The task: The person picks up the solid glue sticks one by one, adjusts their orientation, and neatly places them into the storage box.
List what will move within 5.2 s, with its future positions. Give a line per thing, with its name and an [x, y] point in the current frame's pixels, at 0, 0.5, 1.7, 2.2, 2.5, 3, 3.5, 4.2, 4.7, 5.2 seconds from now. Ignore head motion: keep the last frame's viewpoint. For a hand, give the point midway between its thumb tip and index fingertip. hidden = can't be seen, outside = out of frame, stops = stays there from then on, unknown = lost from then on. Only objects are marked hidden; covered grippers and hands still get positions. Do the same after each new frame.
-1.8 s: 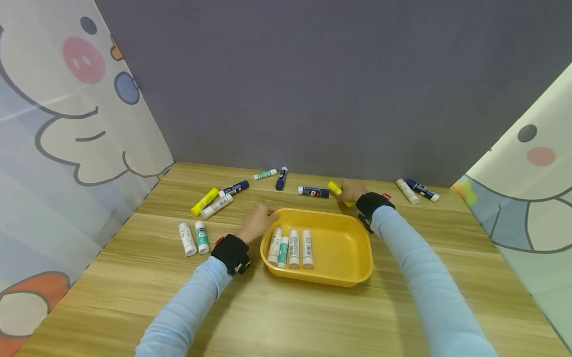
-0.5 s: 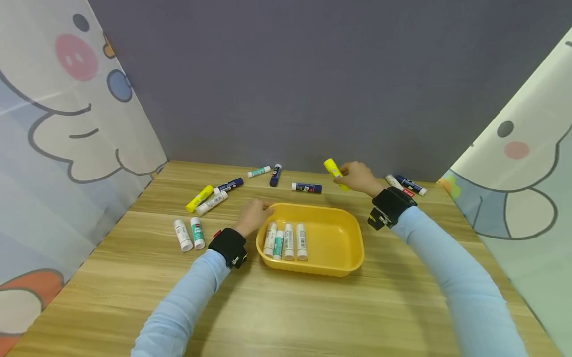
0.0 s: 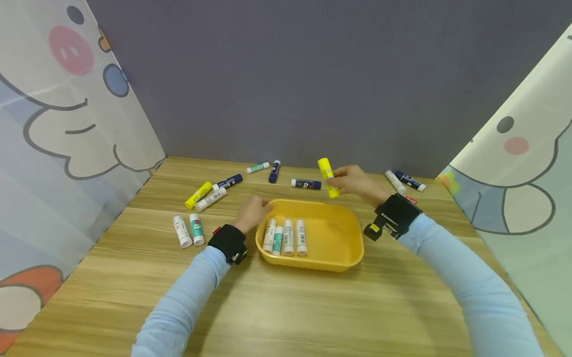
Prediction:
yellow glue stick: [328, 178] [318, 198] [313, 234] [310, 234] stops
right hand: [329, 179] [318, 201] [310, 240] [307, 240] [304, 241] [304, 244] [305, 244] [301, 244] stops

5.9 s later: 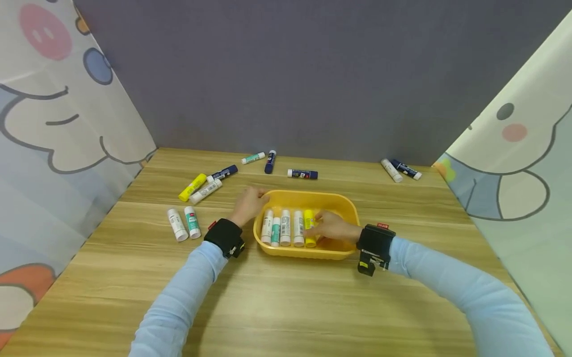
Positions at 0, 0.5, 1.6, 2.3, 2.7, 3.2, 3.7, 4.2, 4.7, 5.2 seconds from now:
white glue stick: [391, 171] [391, 171] [391, 171] [392, 169] [391, 169] [391, 172] [390, 173] [389, 172] [380, 171] [373, 172]
right hand: [310, 229] [326, 211] [386, 163] [400, 173] [397, 173] [400, 176] [398, 178] [396, 177] [383, 171] [375, 172]

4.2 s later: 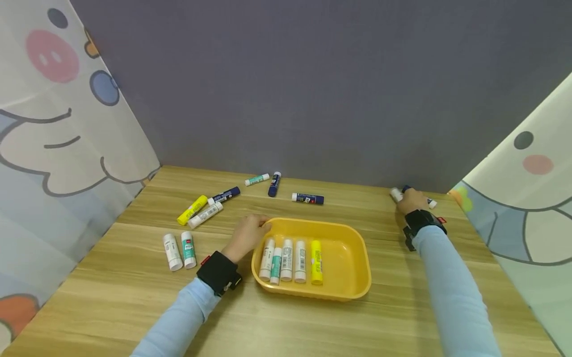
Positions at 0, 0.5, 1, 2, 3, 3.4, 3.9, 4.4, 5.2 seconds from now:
white glue stick: [401, 199] [391, 198] [383, 201] [359, 235] [338, 256] [333, 259] [328, 263] [321, 267] [319, 267]
right hand: [409, 203] [395, 197] [386, 199] [360, 232] [336, 253] [329, 258] [324, 261] stops

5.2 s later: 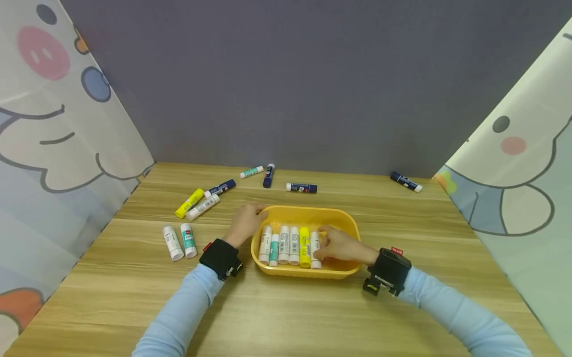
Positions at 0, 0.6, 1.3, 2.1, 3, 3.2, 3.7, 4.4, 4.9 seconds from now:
dark blue glue stick: [406, 181] [406, 181] [406, 181] [403, 181] [398, 184] [397, 184] [394, 182] [381, 178] [371, 188]
right hand: [317, 246] [330, 224] [382, 187] [402, 183] [400, 187] [399, 187] [393, 182] [381, 178] [370, 186]

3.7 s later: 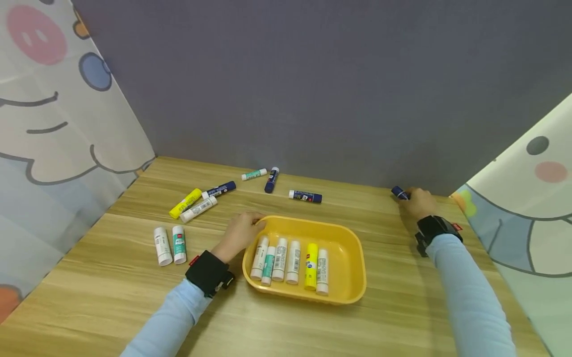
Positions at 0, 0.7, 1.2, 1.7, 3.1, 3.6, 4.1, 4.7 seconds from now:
dark blue glue stick: [408, 199] [393, 195] [380, 207] [364, 227] [333, 265] [329, 267] stops
right hand: [406, 198] [393, 193] [379, 202] [362, 221] [331, 259] [327, 259] stops

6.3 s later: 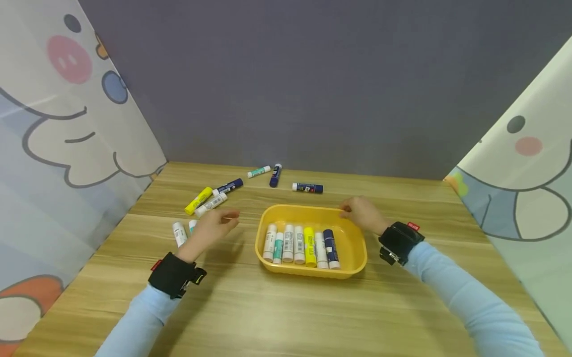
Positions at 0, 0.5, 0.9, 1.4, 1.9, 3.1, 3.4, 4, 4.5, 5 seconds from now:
white glue stick: [181, 237] [181, 237] [181, 237] [181, 238] [180, 237] [243, 232] [271, 234] [277, 240] [279, 242] [274, 246]
left hand: [234, 219] [167, 224] [164, 234] [173, 240] [174, 238] [244, 227] [275, 235] [279, 238] [282, 242] [286, 244]

